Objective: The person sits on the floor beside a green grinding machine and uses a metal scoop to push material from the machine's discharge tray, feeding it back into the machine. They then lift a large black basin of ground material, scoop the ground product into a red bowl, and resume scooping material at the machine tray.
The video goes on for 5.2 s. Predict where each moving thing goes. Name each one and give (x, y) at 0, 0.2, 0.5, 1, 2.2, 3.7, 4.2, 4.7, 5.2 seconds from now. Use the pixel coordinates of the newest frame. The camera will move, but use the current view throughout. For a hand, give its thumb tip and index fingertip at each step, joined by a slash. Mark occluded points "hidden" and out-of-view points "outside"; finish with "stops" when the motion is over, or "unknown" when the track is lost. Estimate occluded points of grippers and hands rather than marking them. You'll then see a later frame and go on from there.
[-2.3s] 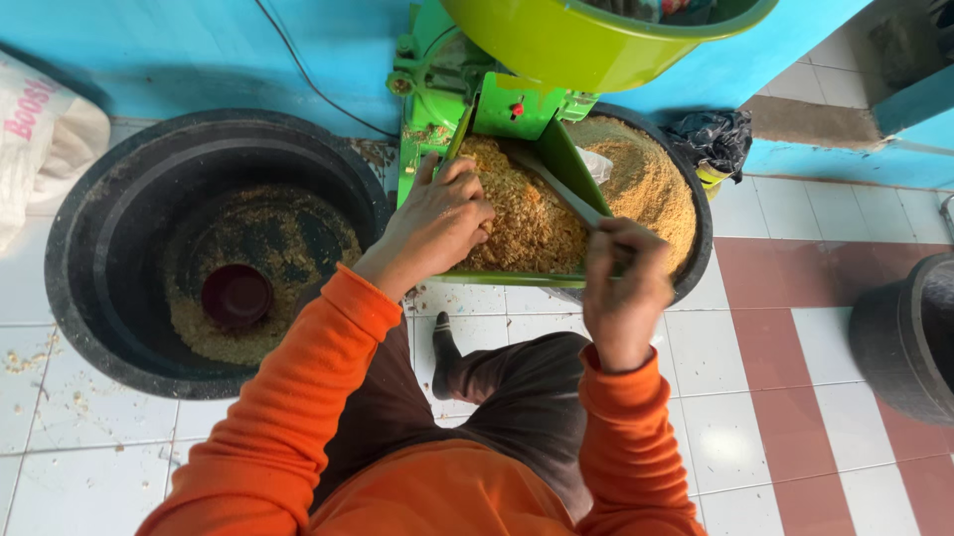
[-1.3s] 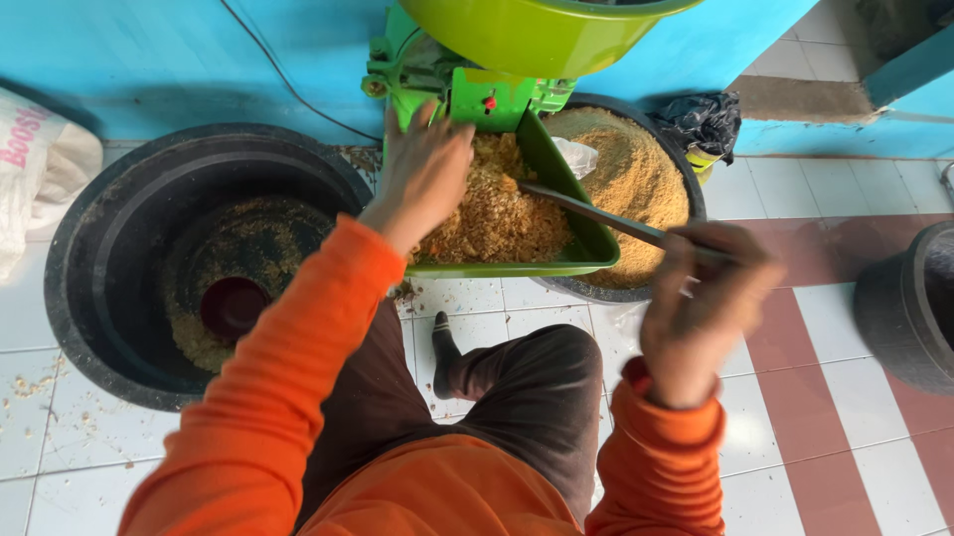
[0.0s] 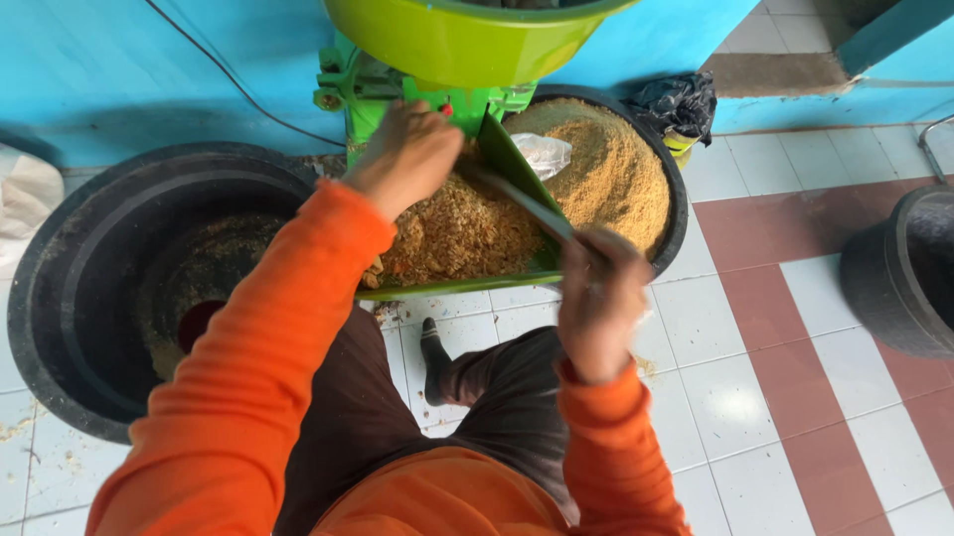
long-handled metal scoop: (529, 204) (521, 201) (521, 193) (492, 194) (519, 199) (541, 209) (534, 200) (574, 224) (524, 193)
left hand: (438, 153)/(427, 162) (411, 192)/(408, 181) (417, 226)/(409, 214) (423, 229)/(413, 215) (428, 226)/(425, 225) (407, 193)/(426, 183) (430, 227)/(427, 220) (426, 220)/(422, 224) (435, 224)/(437, 217)
right hand: (570, 244)/(594, 233) (556, 237)/(575, 233) (556, 229)/(577, 223) (530, 228)/(547, 224) (562, 240)/(579, 231) (587, 238)/(605, 231) (581, 235)/(593, 233) (641, 252)/(653, 254) (578, 232)/(580, 219)

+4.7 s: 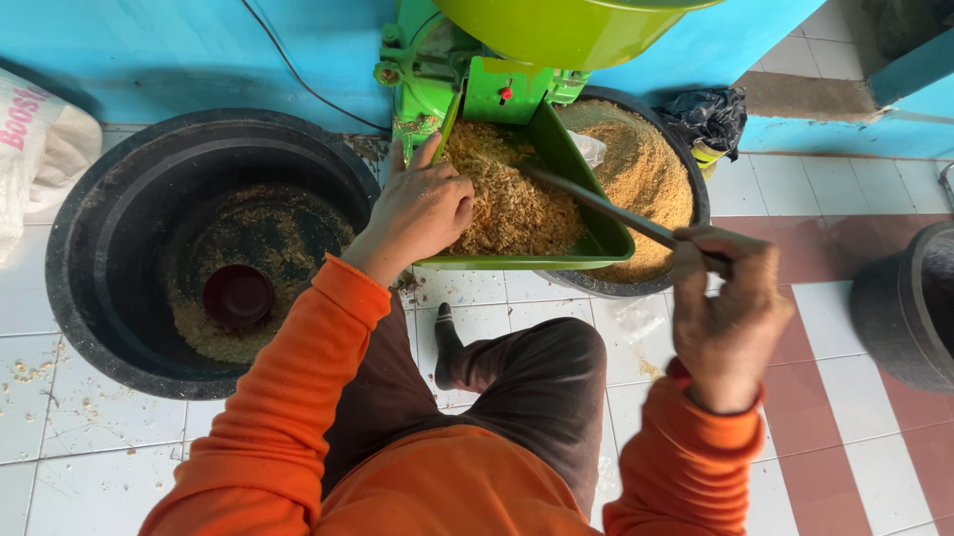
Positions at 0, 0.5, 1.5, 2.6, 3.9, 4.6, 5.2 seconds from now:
long-handled metal scoop: (620, 214) (571, 181) (667, 231) (605, 202) (527, 170) (616, 207) (545, 171)
left hand: (465, 202)/(459, 206) (473, 207)/(474, 201) (506, 204)/(503, 207) (477, 216)/(471, 216) (482, 217)/(474, 220) (488, 225)/(475, 230) (479, 178)/(485, 179)
right hand: (684, 246)/(696, 249) (620, 224)/(624, 211) (754, 247)/(797, 253) (663, 230)/(676, 226) (545, 213)/(550, 203) (673, 242)/(695, 237) (562, 204)/(571, 196)

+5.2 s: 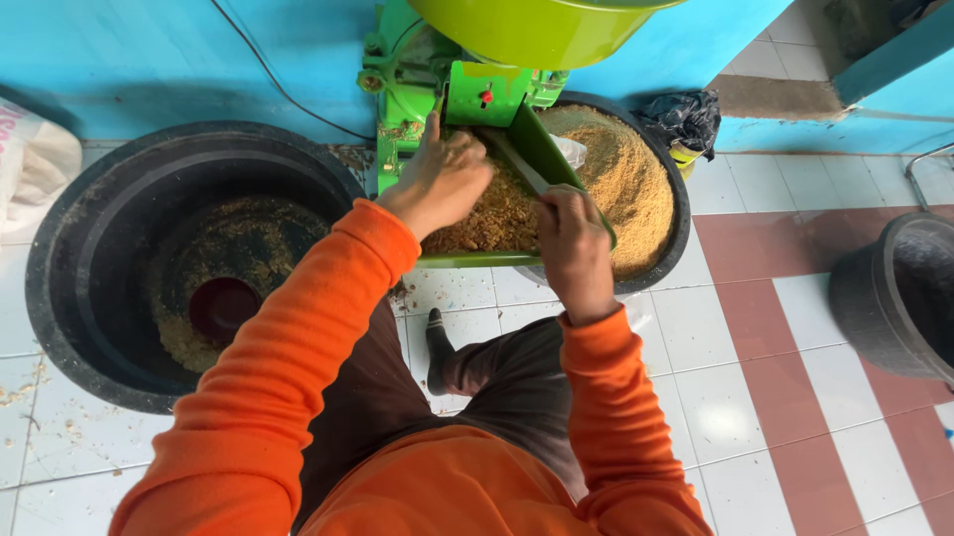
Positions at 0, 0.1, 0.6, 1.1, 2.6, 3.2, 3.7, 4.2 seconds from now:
long-handled metal scoop: (528, 171) (544, 175) (534, 185) (544, 186) (626, 213) (608, 203) (528, 163) (522, 171)
left hand: (464, 182)/(470, 183) (480, 190)/(464, 185) (470, 193)/(459, 183) (469, 199)/(443, 195) (481, 225)/(476, 207) (484, 256)/(493, 227) (460, 242)/(472, 237) (461, 245)/(455, 231)
right hand: (545, 203)/(554, 195) (578, 209)/(585, 207) (568, 225)/(580, 213) (576, 219)/(587, 218) (726, 256)/(723, 237) (660, 239)/(661, 222) (546, 191)/(550, 188) (550, 201)/(553, 198)

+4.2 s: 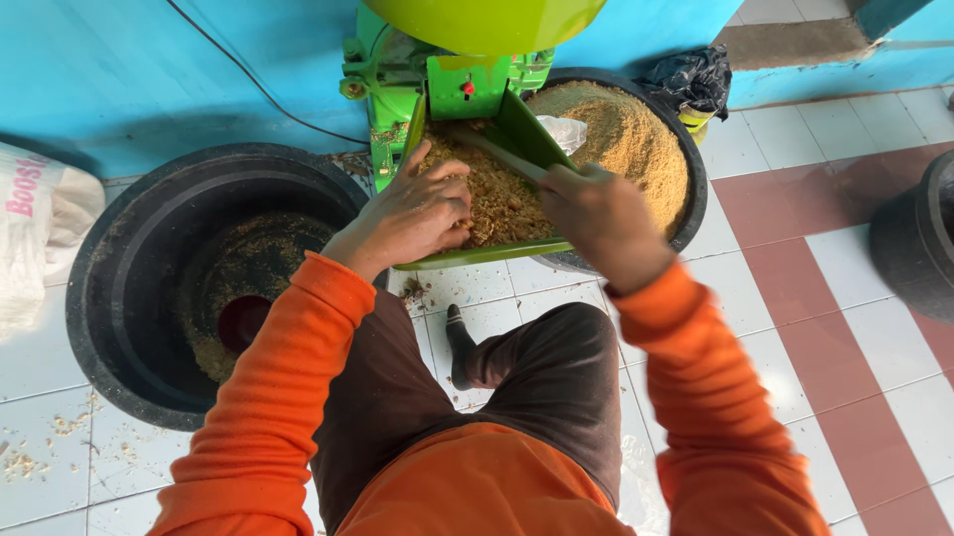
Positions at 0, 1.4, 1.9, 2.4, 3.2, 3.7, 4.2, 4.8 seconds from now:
long-handled metal scoop: (514, 161) (547, 172) (506, 170) (516, 151) (587, 184) (527, 150) (682, 192) (534, 152)
left hand: (463, 242)/(456, 228) (453, 214)/(443, 212) (449, 215)/(453, 203) (440, 221)/(456, 206) (447, 222)/(461, 211) (448, 220)/(451, 206) (481, 208)/(475, 217) (475, 225)/(466, 195)
right hand: (546, 187)/(549, 184) (601, 223)/(596, 219) (529, 196)/(541, 204) (538, 178)/(546, 180) (674, 192)/(663, 168) (549, 184)/(556, 176) (773, 204)/(761, 186) (571, 191)/(574, 185)

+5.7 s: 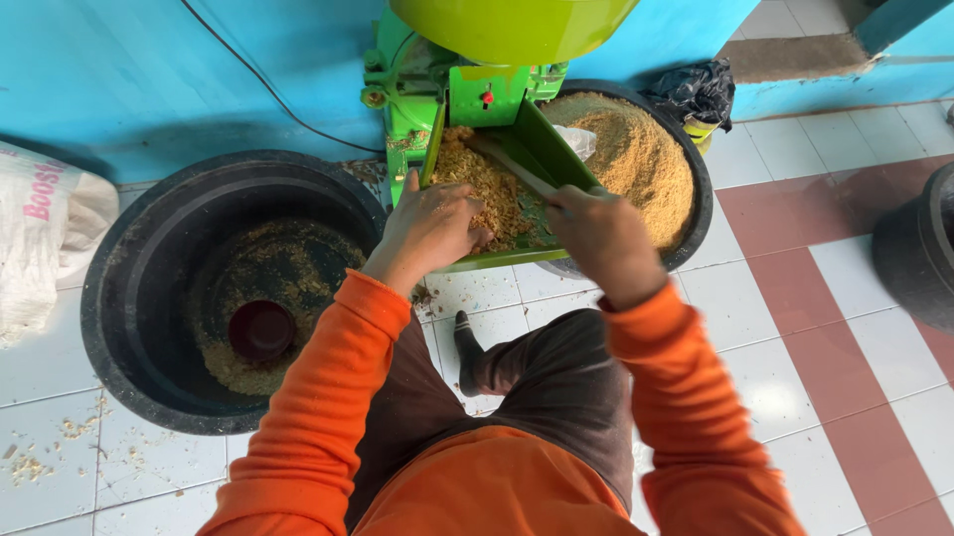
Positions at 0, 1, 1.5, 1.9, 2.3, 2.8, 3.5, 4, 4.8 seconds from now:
long-handled metal scoop: (525, 174) (532, 159) (535, 179) (560, 163) (662, 220) (531, 152) (553, 179) (531, 156) (537, 159)
left hand: (488, 236)/(481, 207) (481, 239)/(477, 220) (494, 234)/(479, 218) (493, 244)/(486, 212) (487, 253)/(488, 222) (482, 241)/(478, 221) (488, 224)/(478, 205) (481, 225)/(460, 226) (483, 227)/(465, 219)
right hand: (553, 211)/(558, 208) (550, 185)/(559, 182) (593, 220)/(588, 206) (619, 175)/(641, 159) (748, 206)/(738, 183) (550, 180)/(557, 172) (595, 212)/(595, 201) (554, 187)/(561, 178) (558, 188)/(565, 183)

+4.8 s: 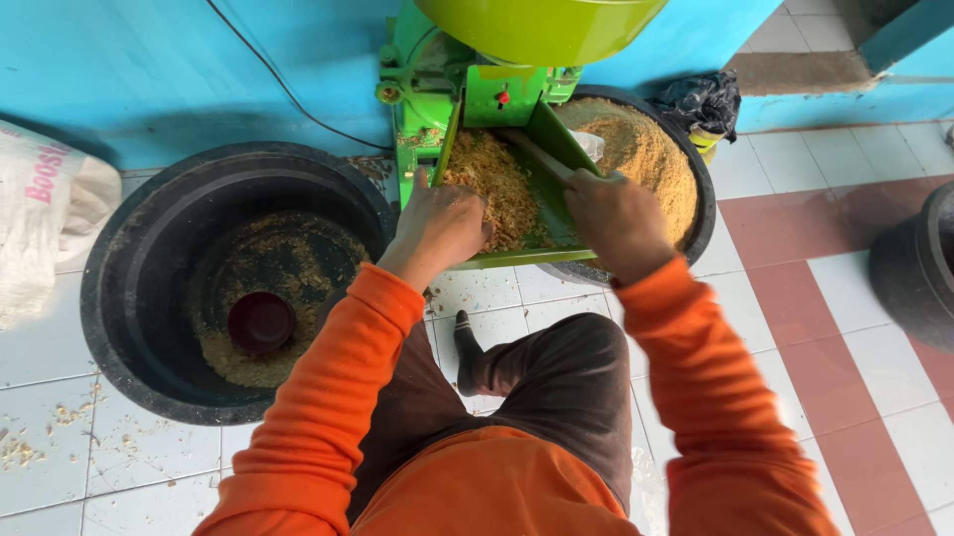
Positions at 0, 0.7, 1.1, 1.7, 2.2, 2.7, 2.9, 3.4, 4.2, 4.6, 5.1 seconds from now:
long-handled metal scoop: (547, 161) (534, 176) (523, 176) (678, 214) (582, 178) (539, 157) (587, 173) (615, 233) (603, 194) (544, 186) (533, 178)
left hand: (490, 226)/(473, 218) (488, 219)/(474, 224) (489, 219)/(469, 223) (493, 236)/(484, 224) (493, 238)/(488, 212) (481, 215)/(479, 212) (497, 245)/(512, 221) (464, 225)/(466, 196) (473, 162)/(464, 170) (456, 198)/(450, 196) (463, 195)/(458, 189)
right hand: (567, 191)/(574, 186) (565, 206)/(573, 200) (543, 211)/(558, 217) (793, 268)/(764, 230) (624, 212)/(633, 212) (557, 183)/(565, 182) (640, 218)/(639, 211) (688, 281)/(675, 259) (654, 237)/(656, 227) (573, 218)/(585, 222) (560, 210)/(577, 220)

